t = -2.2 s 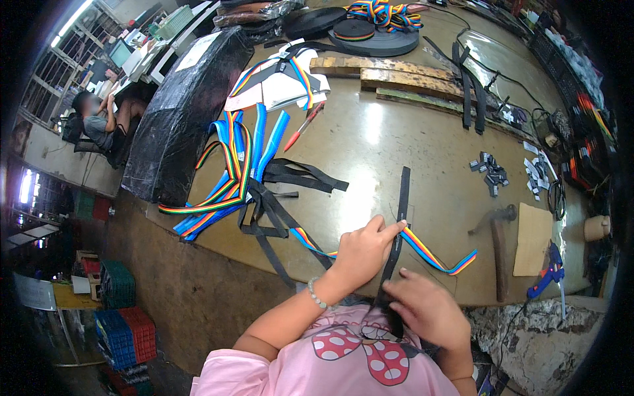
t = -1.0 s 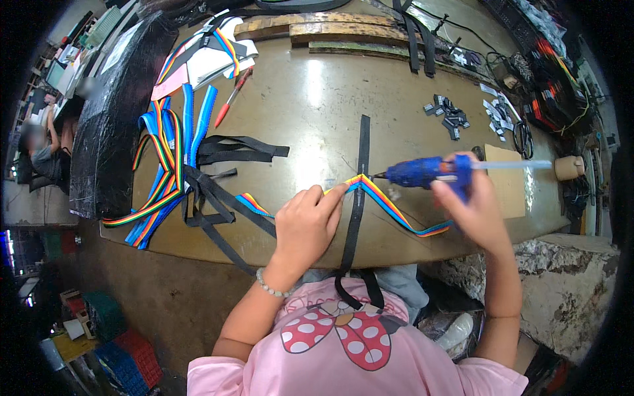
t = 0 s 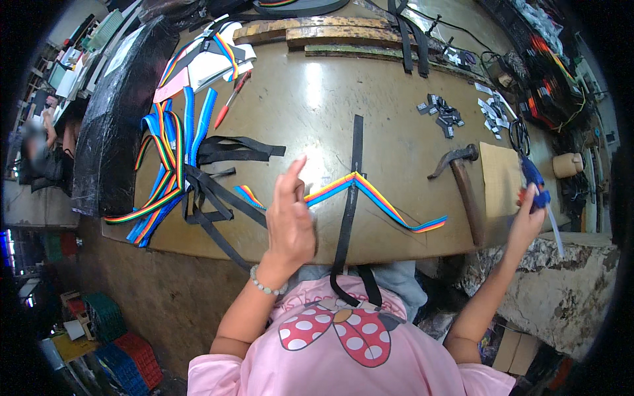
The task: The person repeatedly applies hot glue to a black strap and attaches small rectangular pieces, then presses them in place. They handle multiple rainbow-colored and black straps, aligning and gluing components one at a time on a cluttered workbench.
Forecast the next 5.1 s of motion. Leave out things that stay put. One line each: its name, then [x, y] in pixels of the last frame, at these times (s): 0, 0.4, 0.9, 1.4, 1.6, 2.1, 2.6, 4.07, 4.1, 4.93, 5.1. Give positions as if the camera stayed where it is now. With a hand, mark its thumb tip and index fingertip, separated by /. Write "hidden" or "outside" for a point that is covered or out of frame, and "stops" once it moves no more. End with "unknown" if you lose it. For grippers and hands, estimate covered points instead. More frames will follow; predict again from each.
blue hot glue gun: [535, 184] [533, 210] stops
white printed label: hidden [349, 227] [362, 223] [367, 230] [355, 244] [357, 244] [358, 229] [355, 183] stops
left hand: [312, 201]/[302, 152] [327, 228]/[319, 155] [334, 236]/[338, 210] [345, 237]/[351, 225] [348, 240]/[356, 223] [338, 247]/[352, 242] [352, 229]/[350, 223] [348, 181]/[334, 180] [348, 180]/[333, 179] [339, 201]/[340, 190] [341, 188]/[340, 179]
right hand: [525, 186]/[524, 189] [394, 239]/[397, 221] [384, 224]/[372, 220] [384, 226]/[374, 226] [367, 236]/[359, 238] [367, 234]/[354, 244] [369, 235]/[363, 224] [362, 188]/[372, 193] [362, 187]/[372, 192] [364, 195]/[364, 191] [364, 195]/[364, 189]

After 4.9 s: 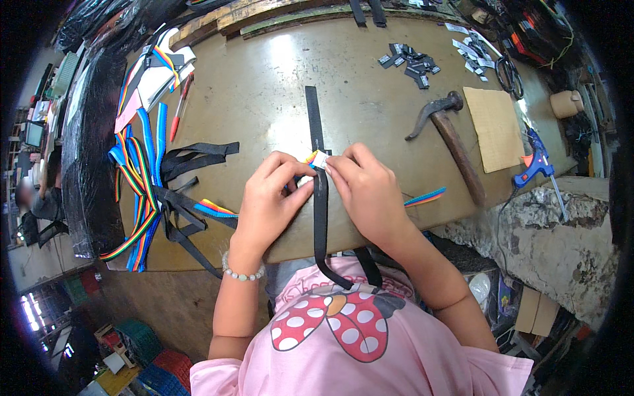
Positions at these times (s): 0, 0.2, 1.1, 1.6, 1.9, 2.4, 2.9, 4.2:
wooden-handled claw hammer: [452, 139] [452, 139] [452, 139] [352, 186] [343, 166] [469, 137] stops
blue, red and yellow strap joined to black webbing: [319, 159] [320, 159] [326, 157] [327, 163] [324, 158] [325, 162] [358, 151] [149, 55]
white printed label: [321, 159] [322, 157] [333, 164] [329, 164] [327, 165] [324, 166] [360, 158] hidden
long black webbing strap: [356, 9] [356, 9] [356, 9] [356, 9] [356, 9] [356, 9] [356, 9] [316, 81]
left hand: [309, 185]/[307, 173] [309, 171]/[305, 162] [320, 171]/[322, 150] [279, 160]/[272, 136] [282, 157]/[277, 140] [323, 168]/[309, 160] [324, 169]/[318, 149] [318, 95]/[305, 73]
right hand: [336, 174]/[334, 168] [336, 173]/[335, 166] [368, 86]/[373, 58] [362, 193]/[376, 182] [343, 181]/[367, 180] [465, 140]/[479, 140] [460, 144]/[476, 142] [419, 151]/[433, 126]

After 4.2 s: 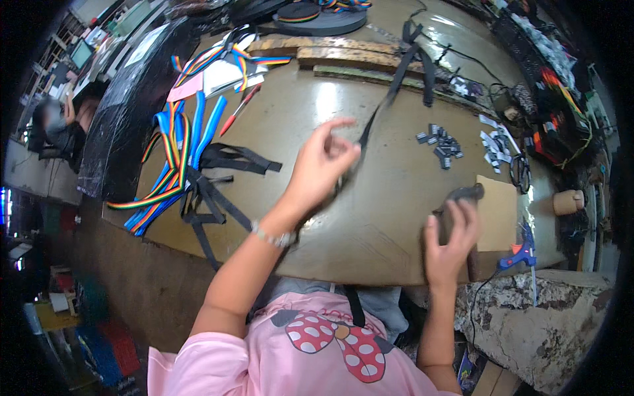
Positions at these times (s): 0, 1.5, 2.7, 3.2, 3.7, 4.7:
blue hot glue gun: [524, 250] [531, 243] [376, 180] [519, 225] [486, 225] [489, 224]
long black webbing strap: [365, 137] [327, 177] [331, 177] [328, 169] [328, 184] [328, 184]
green, yellow and red striped strap: [182, 187] [182, 187] [182, 187] [182, 187] [186, 186] [249, 155]
left hand: [362, 148]/[357, 126] [315, 282]/[318, 273] [315, 284]/[318, 276] [306, 281]/[311, 272] [183, 195]/[179, 184] [205, 174]/[208, 157]
right hand: [426, 219]/[443, 201] [524, 240]/[524, 248] [376, 199]/[391, 173] [519, 231]/[523, 233] [479, 246]/[485, 230] [351, 239]/[392, 163]

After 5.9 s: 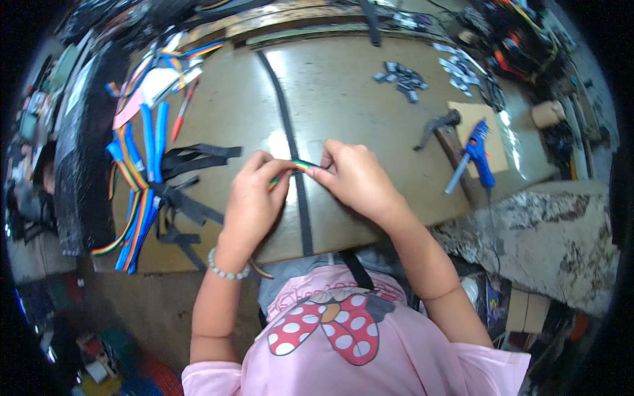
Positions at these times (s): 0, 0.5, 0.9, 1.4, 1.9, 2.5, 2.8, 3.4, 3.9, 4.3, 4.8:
blue hot glue gun: [477, 150] [477, 147] [496, 135] [347, 140] [333, 150] [511, 157] stops
small black label: hidden hidden hidden hidden hidden hidden hidden [376, 77] [318, 169] [308, 172] [309, 171]
left hand: [287, 174]/[290, 166] [288, 173]/[282, 159] [293, 173]/[279, 156] [286, 175]/[278, 152] [286, 173]/[278, 152] [282, 175]/[278, 163] [281, 175]/[279, 165] [286, 172]/[281, 165] [290, 181]/[287, 174] [290, 211]/[290, 193] [310, 258]/[316, 206]
right hand: [317, 171]/[332, 165] [484, 164]/[498, 141] [507, 139]/[498, 133] [358, 148]/[364, 135] [340, 156]/[356, 146] [512, 148]/[509, 162] [412, 85]/[407, 73] [379, 84]/[378, 78] [321, 168]/[324, 160] [313, 169]/[317, 164] [322, 171]/[315, 162]

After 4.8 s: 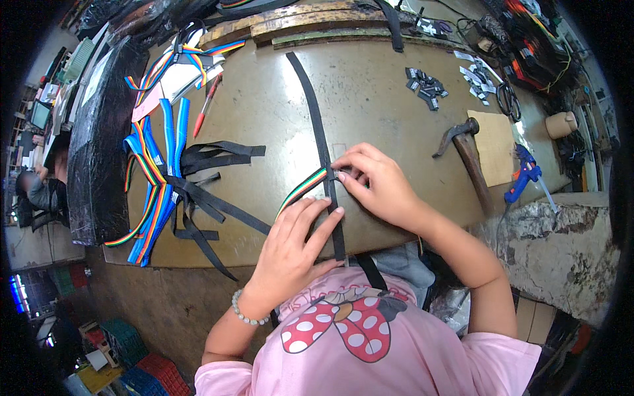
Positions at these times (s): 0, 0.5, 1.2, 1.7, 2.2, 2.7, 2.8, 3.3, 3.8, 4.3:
wooden-handled claw hammer: [471, 160] [471, 160] [471, 160] [471, 160] [471, 160] [469, 155] [471, 160] [359, 175] [432, 131] [440, 134]
long black webbing strap: [326, 161] [325, 165] [324, 153] [324, 156] [325, 158] [325, 164] [326, 164] [326, 152] [333, 161] [367, 180]
green, yellow and red striped strap: [329, 172] [327, 172] [328, 173] [330, 171] [329, 171] [327, 173] [328, 174] [326, 177] [338, 173] [351, 197]
left hand: [327, 259]/[338, 208] [319, 199]/[316, 182] [326, 175]/[311, 172] [327, 178]/[325, 161] [326, 179]/[324, 162] [303, 197]/[305, 180] [299, 203]/[299, 188] [303, 202]/[300, 192] [321, 199]/[313, 197] [337, 208]/[332, 200]
right hand: [344, 174]/[337, 165] [340, 177]/[336, 171] [326, 166]/[329, 157] [339, 152]/[343, 143] [362, 183]/[342, 173] [465, 156]/[483, 149] [465, 161]/[473, 166] [356, 193]/[379, 185] [430, 146]/[430, 134] [349, 196]/[342, 204]

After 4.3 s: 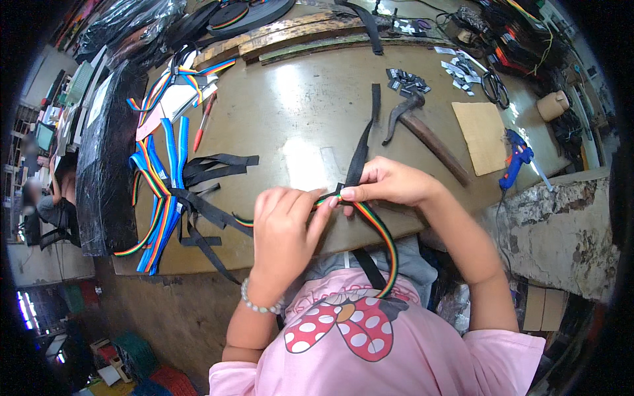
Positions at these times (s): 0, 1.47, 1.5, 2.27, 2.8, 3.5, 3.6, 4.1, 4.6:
blue hot glue gun: [517, 156] [517, 156] [517, 156] [450, 131] [386, 150] [516, 144] stops
long black webbing strap: [354, 178] [338, 177] [338, 178] stops
green, yellow and red striped strap: [340, 196] [341, 173] stops
left hand: [327, 207]/[321, 200] [329, 187]/[334, 170] [329, 188]/[334, 172] [330, 186]/[329, 180] [330, 185]/[329, 178] [323, 197]/[328, 181] [322, 195]/[326, 182] [323, 192]/[324, 180] [323, 193]/[323, 187]
right hand: [338, 195]/[334, 204] [361, 212]/[354, 204] [361, 217]/[353, 209] [451, 143]/[455, 133] [379, 166]/[395, 148] [513, 146]/[518, 167] [502, 154]/[508, 171] [397, 88]/[395, 81] [396, 108]/[400, 104]

